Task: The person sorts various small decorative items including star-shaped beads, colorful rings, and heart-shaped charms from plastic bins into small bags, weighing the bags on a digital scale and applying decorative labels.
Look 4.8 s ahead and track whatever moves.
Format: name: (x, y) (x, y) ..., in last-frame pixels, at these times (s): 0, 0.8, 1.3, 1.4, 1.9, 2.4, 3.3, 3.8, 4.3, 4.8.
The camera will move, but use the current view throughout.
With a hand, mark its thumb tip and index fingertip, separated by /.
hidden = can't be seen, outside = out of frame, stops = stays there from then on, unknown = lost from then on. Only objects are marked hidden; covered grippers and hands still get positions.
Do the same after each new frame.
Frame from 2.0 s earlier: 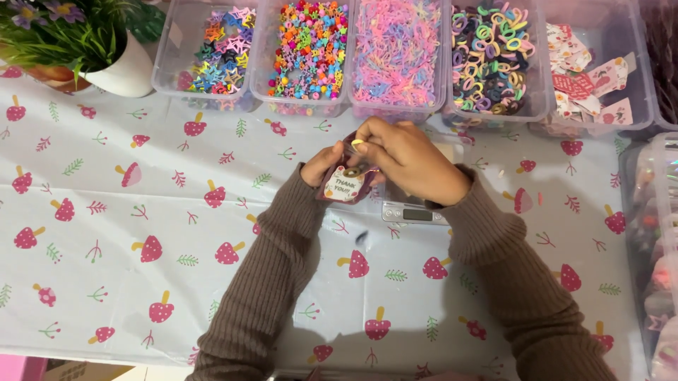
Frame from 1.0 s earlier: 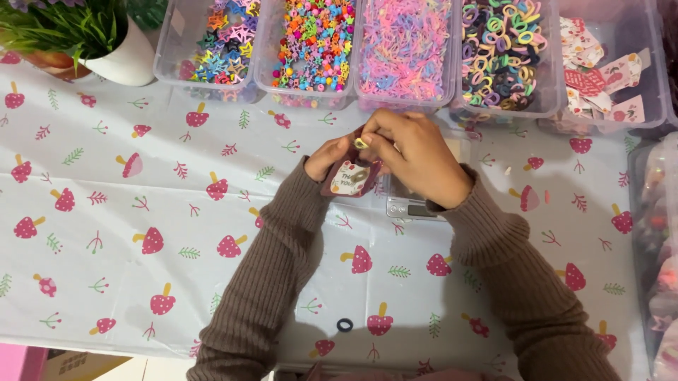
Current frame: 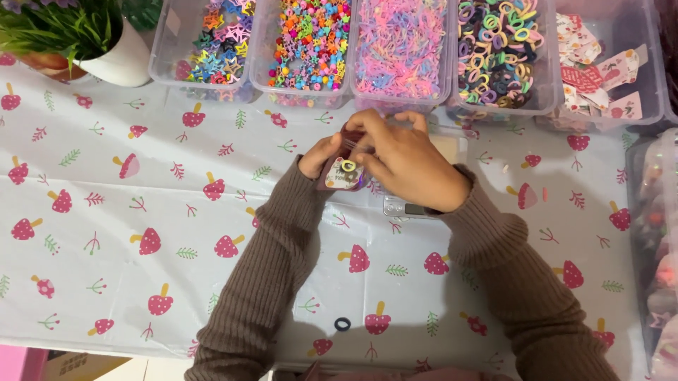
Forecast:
pink zip pouch with thank-you card: (344, 168) (340, 152) (338, 153) (339, 150) (338, 147) (339, 146) (340, 152) (343, 162) stops
yellow hair tie: (347, 166) (337, 154) (336, 153) (336, 153) (334, 150) (335, 149) (338, 153) (343, 162) stops
dark navy hair tie: (342, 324) hidden hidden hidden hidden hidden (373, 96) hidden hidden hidden
left hand: (342, 133)/(370, 141) (312, 122)/(364, 117) (311, 122)/(361, 113) (312, 121)/(361, 112) (310, 118)/(361, 109) (311, 118)/(362, 107) (317, 121)/(359, 112) (330, 130)/(365, 132) (329, 124)/(368, 126) (327, 133)/(370, 132)
right hand: (363, 160)/(350, 133) (343, 314)/(343, 318) (473, 82)/(462, 83) (471, 78)/(465, 76) (489, 55)/(483, 51) (478, 63)/(477, 58) (372, 107)/(364, 103) (361, 139)/(350, 128) (351, 145)/(344, 129) (349, 149)/(351, 147)

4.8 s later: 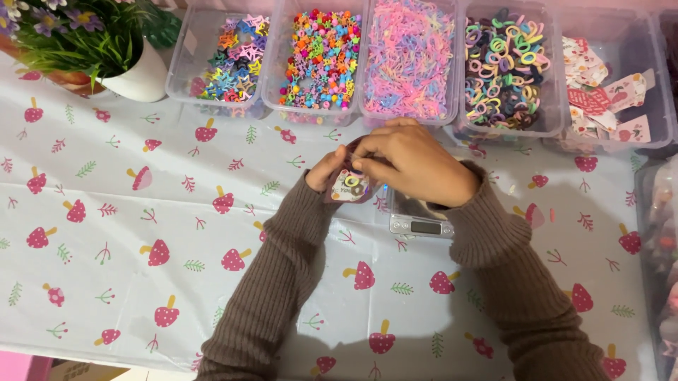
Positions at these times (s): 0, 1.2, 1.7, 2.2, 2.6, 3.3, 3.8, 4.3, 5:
bunch of pink, yellow and blue hair ties: hidden hidden hidden (473, 111) (488, 96) (469, 110) (491, 96) (494, 90) (474, 114)
left hand: (335, 150)/(377, 150) (346, 143)/(381, 150) (331, 137)/(381, 134) stops
right hand: (356, 169)/(359, 166) (349, 176)/(352, 148) (427, 114)/(421, 103) (476, 117)/(471, 105) (491, 100)/(488, 102) (468, 118)/(464, 110) (490, 99)/(485, 86) (490, 92)/(486, 84) (475, 114)/(464, 105)

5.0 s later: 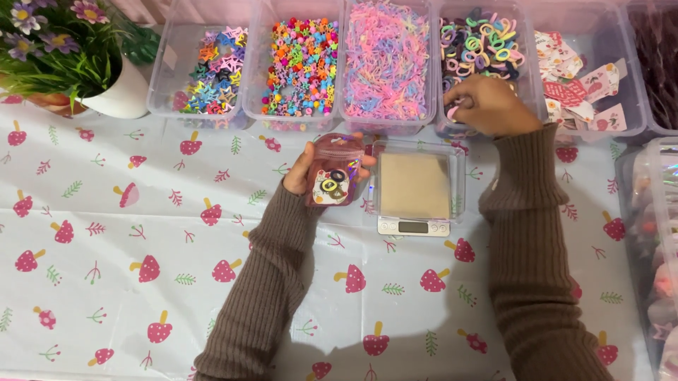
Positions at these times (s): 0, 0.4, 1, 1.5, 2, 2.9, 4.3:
bunch of pink, yellow and blue hair ties: (453, 112) (458, 104) (447, 100) (372, 140) (365, 143) (344, 147) (337, 170)
left hand: (309, 144)/(360, 138) (309, 145)/(360, 139) (313, 148)/(362, 141) (316, 147)/(360, 141) (320, 150)/(360, 146) (327, 143)/(365, 144) (330, 144)/(364, 150)
right hand: (454, 112)/(443, 104) (462, 104)/(450, 101) (444, 107)/(435, 91) (375, 139)/(362, 125) (364, 143)/(354, 125) (356, 145)/(347, 148) (349, 166)/(334, 151)

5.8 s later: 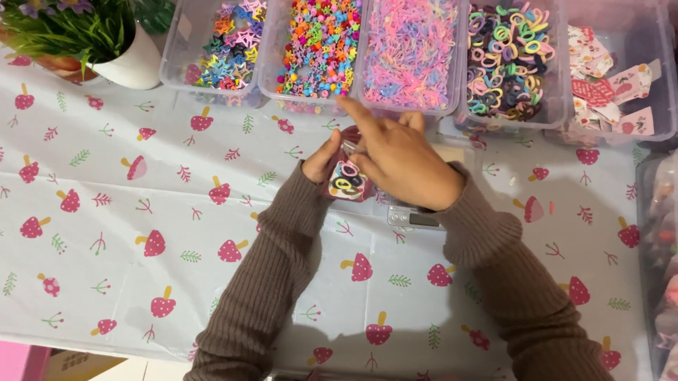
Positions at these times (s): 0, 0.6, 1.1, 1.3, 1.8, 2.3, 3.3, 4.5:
pink zip pouch with thank-you card: (347, 173) (359, 177) (368, 154) (365, 150) (372, 156) (369, 151) outside outside
yellow hair tie: (342, 184) (351, 187) (363, 177) (360, 177) (367, 184) (365, 178) hidden hidden
dark navy hair tie: (355, 181) (364, 183) (377, 167) (374, 167) (381, 174) (379, 167) hidden hidden
bunch of pink, yellow and blue hair ties: (350, 169) (359, 171) (369, 155) (366, 154) (372, 160) (369, 154) hidden hidden
left hand: (334, 126)/(378, 129) (347, 129)/(389, 134) (352, 127)/(364, 132) (353, 122)/(362, 134) (356, 124)/(361, 142) (347, 128)/(350, 133) (282, 118)/(289, 119) (272, 125)/(292, 124)
right hand: (355, 160)/(337, 100) (363, 160)/(344, 100) (365, 129)/(369, 100) (364, 125)/(365, 118) (364, 126)/(368, 128) (363, 125)/(363, 123) outside outside

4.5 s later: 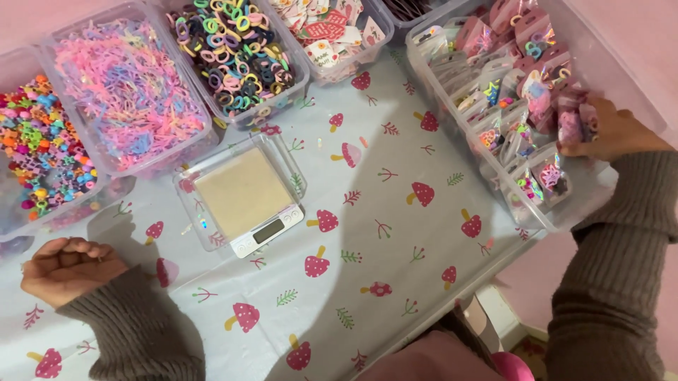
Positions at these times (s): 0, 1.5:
left hand: (36, 265)/(62, 246) (51, 261)/(67, 248)
right hand: (558, 148)/(591, 96) outside

